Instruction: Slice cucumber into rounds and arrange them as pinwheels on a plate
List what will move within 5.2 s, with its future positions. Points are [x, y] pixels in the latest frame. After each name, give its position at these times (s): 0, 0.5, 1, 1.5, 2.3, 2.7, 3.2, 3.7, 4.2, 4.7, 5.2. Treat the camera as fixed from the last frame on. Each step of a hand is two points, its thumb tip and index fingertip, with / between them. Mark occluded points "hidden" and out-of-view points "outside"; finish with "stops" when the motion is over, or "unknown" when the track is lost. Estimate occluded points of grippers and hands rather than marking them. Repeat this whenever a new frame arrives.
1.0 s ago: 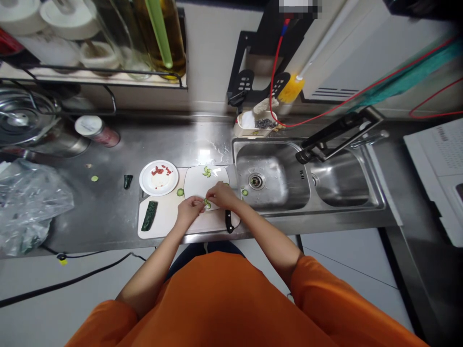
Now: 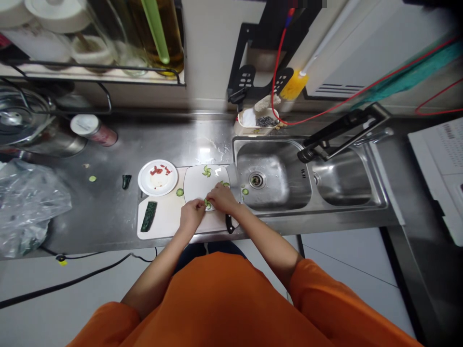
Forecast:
left hand: [203, 206]/[205, 206] [203, 206]/[206, 206] [203, 206]/[206, 206] [203, 206]/[206, 206] [200, 206]/[203, 203] [204, 207]/[208, 202] [205, 207]/[209, 204] [206, 207]/[209, 204] [206, 207]/[209, 204] [204, 206]/[207, 203] [180, 195]/[178, 195]

